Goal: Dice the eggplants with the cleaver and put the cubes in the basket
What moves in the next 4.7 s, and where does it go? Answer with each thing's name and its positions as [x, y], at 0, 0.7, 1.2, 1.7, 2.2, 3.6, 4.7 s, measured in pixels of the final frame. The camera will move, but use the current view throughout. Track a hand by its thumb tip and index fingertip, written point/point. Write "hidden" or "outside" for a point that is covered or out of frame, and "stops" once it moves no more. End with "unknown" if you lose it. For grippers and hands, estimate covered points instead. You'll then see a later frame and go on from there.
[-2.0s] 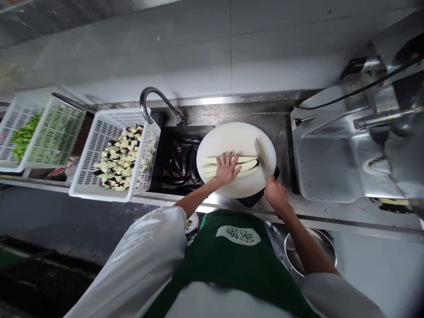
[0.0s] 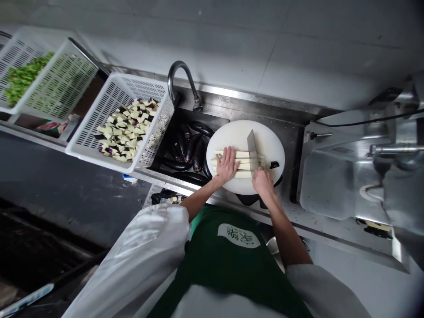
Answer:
steel cleaver: [252, 150] [238, 153] [234, 152] [229, 152] [227, 146] [238, 142] [251, 186]
left hand: [238, 162]/[234, 149] [229, 165]/[227, 153] [225, 162]/[224, 151] [223, 160]/[221, 150] [217, 158]/[213, 148] [226, 174]/[221, 157] [246, 180]/[244, 160]
right hand: [256, 172]/[256, 172] [242, 174]/[243, 174] [236, 173]/[238, 174] [230, 173]/[232, 173] [231, 169]/[233, 170] [241, 161]/[241, 164] [246, 193]/[249, 200]

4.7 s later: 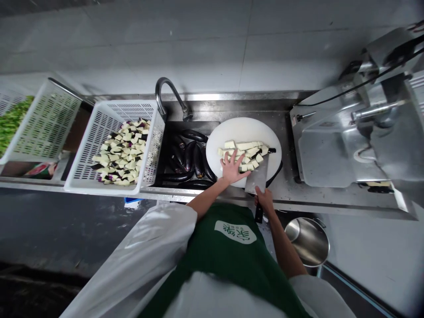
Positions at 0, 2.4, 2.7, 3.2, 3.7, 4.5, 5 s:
steel cleaver: [257, 177] hidden [249, 168] [243, 166] [199, 151] [246, 149] [288, 154]
cut eggplant strips and cubes: [244, 155] [234, 152] [241, 151] [243, 152] [186, 132] hidden hidden
left hand: [251, 172]/[244, 154] [225, 174]/[234, 152] [236, 169]/[244, 151] [247, 165]/[249, 153] [197, 148]/[192, 134] [171, 142]/[177, 141] [260, 157]/[269, 136]

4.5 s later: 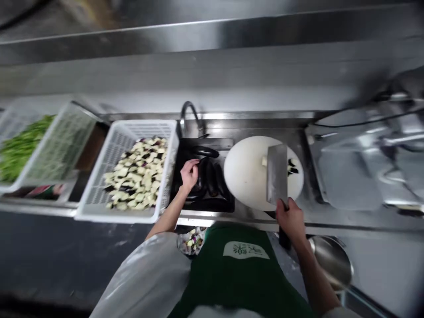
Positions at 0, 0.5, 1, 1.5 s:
steel cleaver: [277, 174] [314, 176] [297, 182] [285, 178]
left hand: [195, 165]/[200, 163] [283, 178]/[291, 157] [281, 185]/[284, 165] [285, 179]/[285, 166]
right hand: [277, 201]/[279, 207] [314, 198]/[313, 196] [299, 199]/[299, 204] [282, 191]/[285, 197]

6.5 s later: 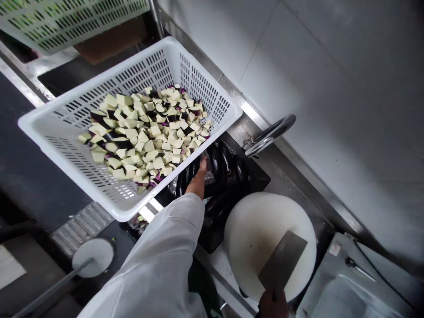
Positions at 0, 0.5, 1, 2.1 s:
small eggplant scrap: hidden hidden [202, 196] [133, 262]

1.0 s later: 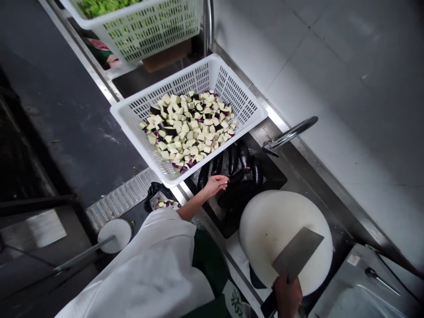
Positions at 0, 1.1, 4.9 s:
small eggplant scrap: [225, 183] [174, 220] hidden
left hand: [230, 179]/[228, 178] [175, 224]/[177, 209] [235, 223]/[236, 207]

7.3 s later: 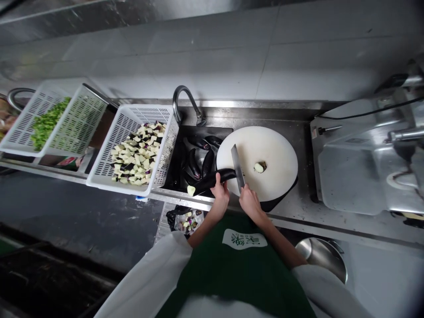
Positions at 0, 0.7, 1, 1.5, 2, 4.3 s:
steel cleaver: [238, 167] [289, 173] [294, 187] [276, 176] [241, 186] hidden
long dark purple eggplant: [212, 180] [229, 143] [252, 152] [252, 152] [252, 152] [254, 180]
eggplant end trimmings: [260, 167] [260, 167] [278, 161] [248, 177] [227, 188] hidden
left hand: [217, 174]/[212, 173] [233, 152]/[225, 143] [262, 168]/[267, 159] [245, 180]/[245, 174] [237, 180]/[234, 177] [248, 179]/[253, 173]
right hand: [243, 190]/[242, 189] [289, 194]/[298, 201] [292, 203]/[298, 211] [276, 194]/[284, 200] [246, 205]/[253, 208] unknown

